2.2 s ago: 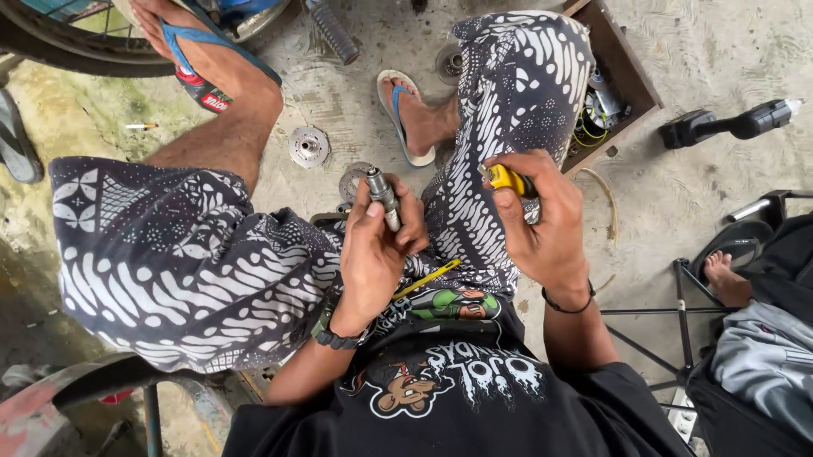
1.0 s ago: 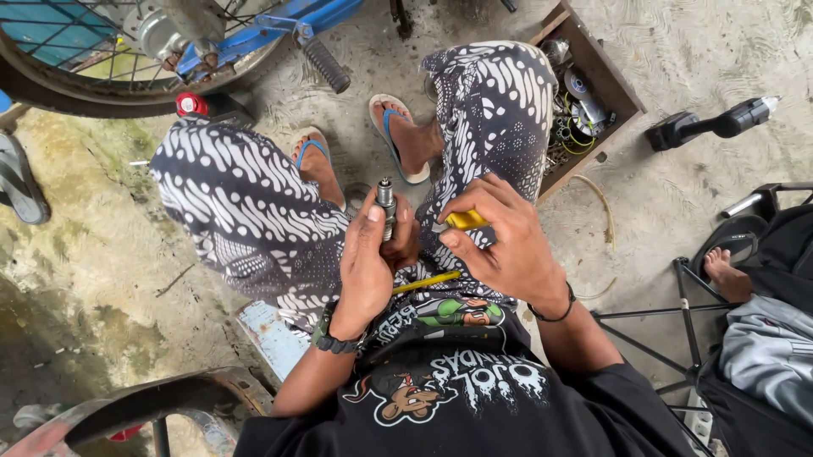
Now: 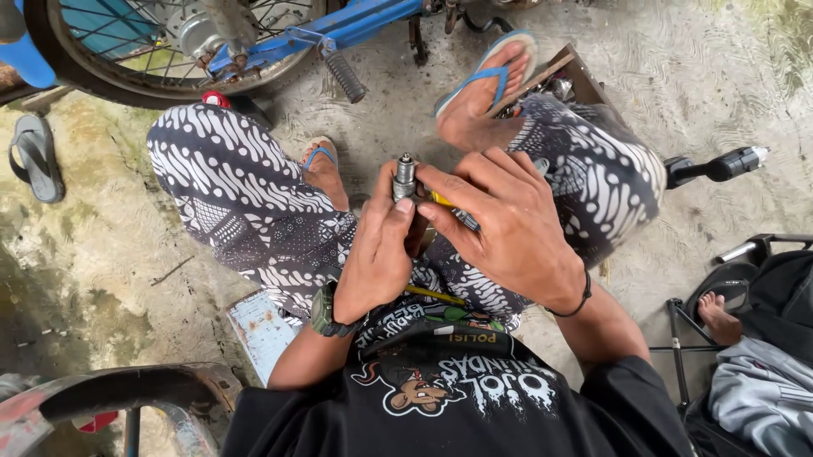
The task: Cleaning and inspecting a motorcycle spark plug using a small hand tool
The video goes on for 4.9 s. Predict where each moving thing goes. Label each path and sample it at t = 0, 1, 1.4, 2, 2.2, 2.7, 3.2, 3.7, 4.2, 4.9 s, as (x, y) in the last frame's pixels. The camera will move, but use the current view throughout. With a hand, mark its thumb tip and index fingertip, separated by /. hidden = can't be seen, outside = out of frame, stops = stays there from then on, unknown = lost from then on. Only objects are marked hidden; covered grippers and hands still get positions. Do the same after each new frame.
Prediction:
metal spark plug: (404, 180) (353, 171) (407, 157) (421, 154) (423, 152) (433, 151) (435, 153) (430, 154) stops
yellow utility knife: (451, 206) (405, 194) (455, 176) (471, 179) (473, 181) (492, 179) (490, 178) stops
left hand: (405, 196)/(422, 178) (365, 198)/(385, 180) (414, 188)/(419, 147) (426, 195)/(399, 137) (434, 174)/(435, 159) (452, 174)/(443, 155) (450, 175)/(444, 164) (445, 176)/(441, 157) (448, 178)/(441, 162) (445, 177)/(437, 164)
right hand: (421, 204)/(419, 170) (369, 200)/(369, 162) (429, 180)/(424, 140) (445, 176)/(436, 144) (442, 173)/(437, 146) (456, 174)/(448, 151) (455, 173)/(451, 154) (453, 173)/(446, 157) (454, 175)/(455, 161) (447, 173)/(449, 160)

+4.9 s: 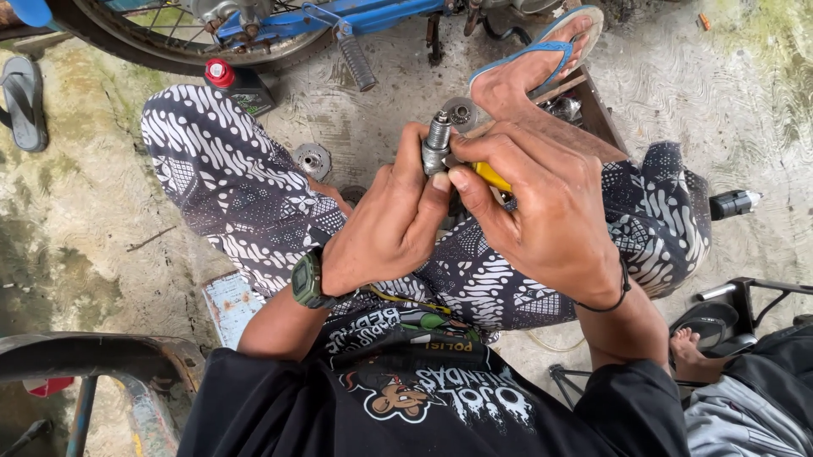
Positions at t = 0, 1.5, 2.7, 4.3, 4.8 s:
metal spark plug: (436, 145) (422, 143) (421, 149) (423, 145) (405, 147)
yellow utility knife: (493, 176) (476, 175) (476, 180) (477, 178) (500, 176)
left hand: (450, 172)/(443, 158) (436, 166)/(432, 151) (437, 173)/(428, 151) (431, 171)/(436, 152) (405, 169)/(433, 174)
right hand: (454, 167)/(456, 154) (443, 162)/(441, 149) (441, 170)/(443, 155) (445, 166)/(445, 158) outside

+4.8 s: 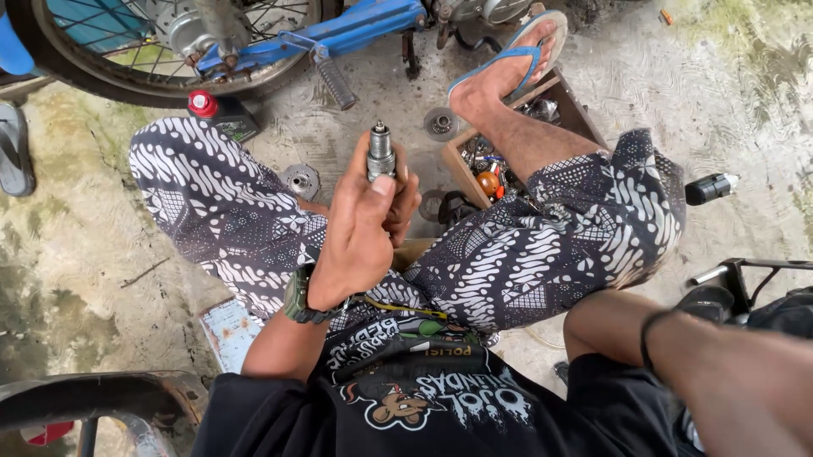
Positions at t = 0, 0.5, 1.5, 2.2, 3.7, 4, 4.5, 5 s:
metal spark plug: (380, 154) (399, 153) (418, 152) (418, 148) (412, 144) stops
yellow utility knife: (471, 172) (493, 167) (462, 185) (462, 183) (455, 175) (455, 176) (456, 174) (459, 170)
left hand: (381, 174)/(411, 177) (402, 182)/(422, 173) (424, 177)/(424, 158) (425, 173)/(425, 157) (421, 169)/(422, 157) (420, 168)/(421, 154) (413, 179)/(395, 121) (414, 172)/(418, 120)
right hand: outside (471, 171)/(469, 97) (437, 175)/(428, 138) (438, 170)/(430, 140) (436, 163)/(424, 139) (433, 164)/(423, 138) (430, 164)/(423, 135) (434, 159)/(427, 141)

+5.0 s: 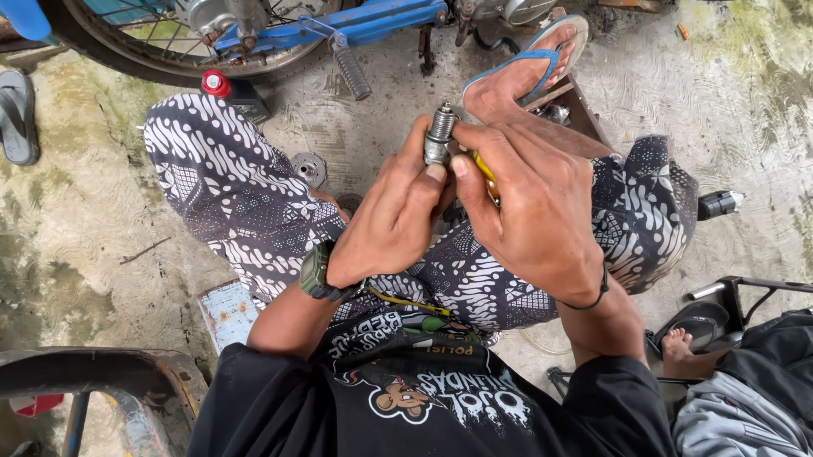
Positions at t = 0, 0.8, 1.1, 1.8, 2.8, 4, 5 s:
metal spark plug: (438, 137) (434, 133) (434, 131) (436, 129) (417, 71) (264, 43) (324, 69)
yellow utility knife: (484, 168) (476, 169) (478, 165) (479, 161) (458, 108) (288, 61) (363, 101)
left hand: (437, 167)/(443, 115) (436, 164)/(431, 110) (430, 168)/(418, 110) (428, 162)/(440, 129) (419, 96)/(429, 66) (271, 76)/(264, 31) (330, 100)/(334, 78)
right hand: (461, 155)/(454, 136) (456, 153)/(450, 129) (455, 149)/(448, 130) (454, 152)/(453, 134) (446, 90)/(445, 51) (260, 46)/(270, 25) (344, 88)/(331, 55)

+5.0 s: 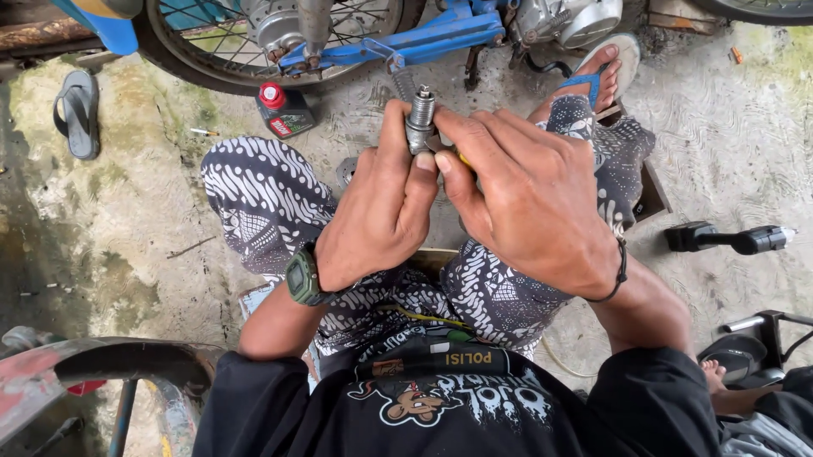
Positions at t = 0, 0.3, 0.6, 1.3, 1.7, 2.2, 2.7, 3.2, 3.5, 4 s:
metal spark plug: (420, 123) (424, 124) (428, 117) (415, 118) (419, 118) (422, 116) (426, 113) (398, 65) (390, 53) (404, 54)
yellow utility knife: (462, 160) (466, 154) (470, 154) (460, 149) (463, 152) (466, 150) (472, 138) (538, 11) outside outside
left hand: (426, 154)/(426, 128) (442, 150)/(431, 127) (442, 148)/(437, 124) (430, 145)/(423, 120) (424, 150)/(417, 107) (419, 158)/(405, 94) (422, 145)/(429, 102) (404, 81)/(421, 114) (386, 56)/(405, 99) (406, 53)/(421, 86)
right hand: (447, 148)/(435, 115) (452, 144)/(438, 114) (455, 144)/(442, 110) (442, 138)/(431, 115) (444, 144)/(432, 111) (446, 143)/(437, 115) (451, 132)/(448, 113) (532, 19)/outside (500, 6)/outside outside

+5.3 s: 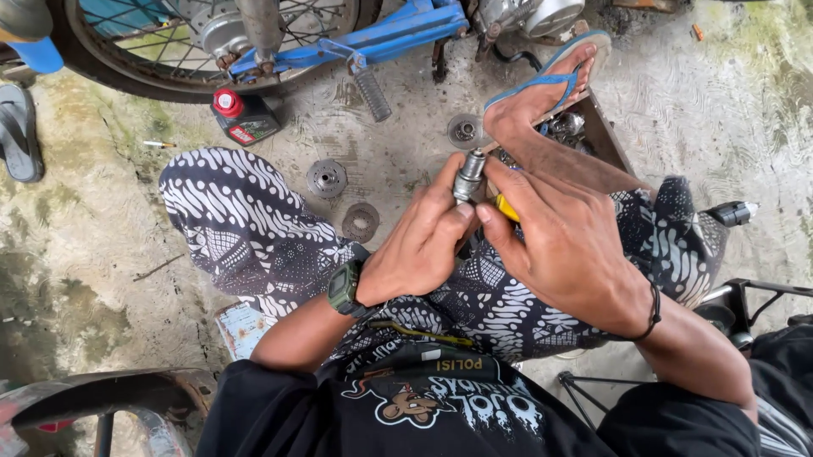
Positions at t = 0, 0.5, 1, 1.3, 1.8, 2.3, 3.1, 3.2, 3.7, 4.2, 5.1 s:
metal spark plug: (469, 178) (486, 197) (496, 201) (500, 200) (496, 194) (491, 187) (508, 202) (510, 202) (505, 199) (501, 204) (499, 203)
yellow utility knife: (507, 207) (527, 236) (541, 252) (547, 249) (570, 248) (590, 250) (584, 233) (584, 233) (564, 230) (560, 229) (558, 226)
left hand: (467, 205)/(485, 169) (484, 227)/(494, 176) (487, 235)/(484, 170) (500, 234)/(507, 175) (495, 232)/(493, 164) (489, 217)/(492, 149) (517, 225)/(517, 203) (512, 226)/(515, 203) (504, 225)/(501, 187) (504, 231)/(494, 194) (499, 227)/(491, 196)
right hand: (482, 207)/(484, 165) (506, 230)/(506, 194) (521, 241)/(518, 203) (534, 240)/(523, 205) (554, 237)/(539, 196) (557, 239)/(592, 218) (539, 244)/(564, 210) (537, 245)/(563, 214) (515, 242)/(552, 179) (513, 239)/(538, 193) (512, 234)/(530, 196)

